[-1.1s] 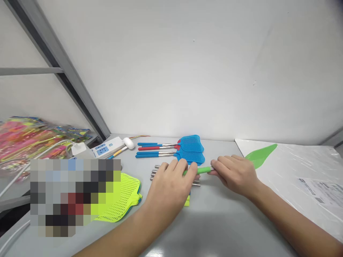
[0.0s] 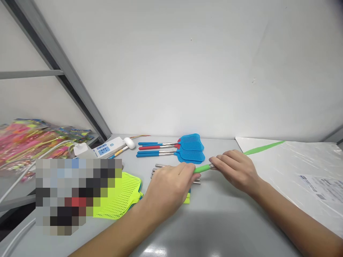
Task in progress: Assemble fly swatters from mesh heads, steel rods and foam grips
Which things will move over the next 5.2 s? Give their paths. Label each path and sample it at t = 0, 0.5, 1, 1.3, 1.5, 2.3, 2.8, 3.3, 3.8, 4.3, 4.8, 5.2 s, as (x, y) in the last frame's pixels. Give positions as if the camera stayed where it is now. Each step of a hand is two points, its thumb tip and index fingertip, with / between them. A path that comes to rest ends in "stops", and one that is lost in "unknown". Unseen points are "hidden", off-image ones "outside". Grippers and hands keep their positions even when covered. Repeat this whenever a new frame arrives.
green foam grip: (198, 170) (196, 177) (185, 164) (113, 169) (134, 216) (176, 220) (176, 222) (173, 236) (174, 225) (177, 224) (180, 222) (178, 231)
green mesh swatter head with steel rod: (260, 149) (256, 144) (259, 148) (264, 157) (255, 161) (252, 163) stops
left hand: (197, 176)/(191, 177) (197, 171)/(197, 188) (183, 158)/(176, 171) (129, 165)/(131, 171) (151, 207)/(151, 205) (169, 208)/(171, 189) (172, 212)/(172, 189) (178, 220)/(174, 193) (165, 209)/(165, 210) (171, 209)/(171, 209) (175, 209)/(175, 206) (168, 220)/(163, 203)
right hand: (215, 165)/(212, 163) (218, 163)/(212, 161) (223, 154)/(219, 152) (222, 156)/(219, 152) (215, 163)/(210, 159) (209, 169)/(207, 167) (208, 172)/(205, 169) (208, 172)/(207, 171) (208, 173)/(208, 171) (207, 176)/(207, 175) stops

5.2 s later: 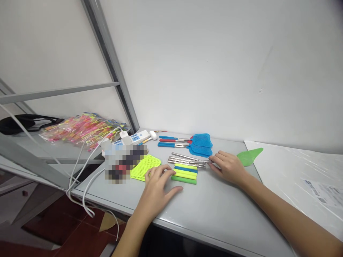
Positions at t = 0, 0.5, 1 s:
green mesh swatter head with steel rod: (248, 157) (241, 151) (216, 182)
left hand: (179, 186)/(176, 174) (196, 173)/(196, 168) (183, 174)/(177, 179)
right hand: (211, 163)/(211, 163) (201, 166)/(205, 168) (202, 176)/(213, 169)

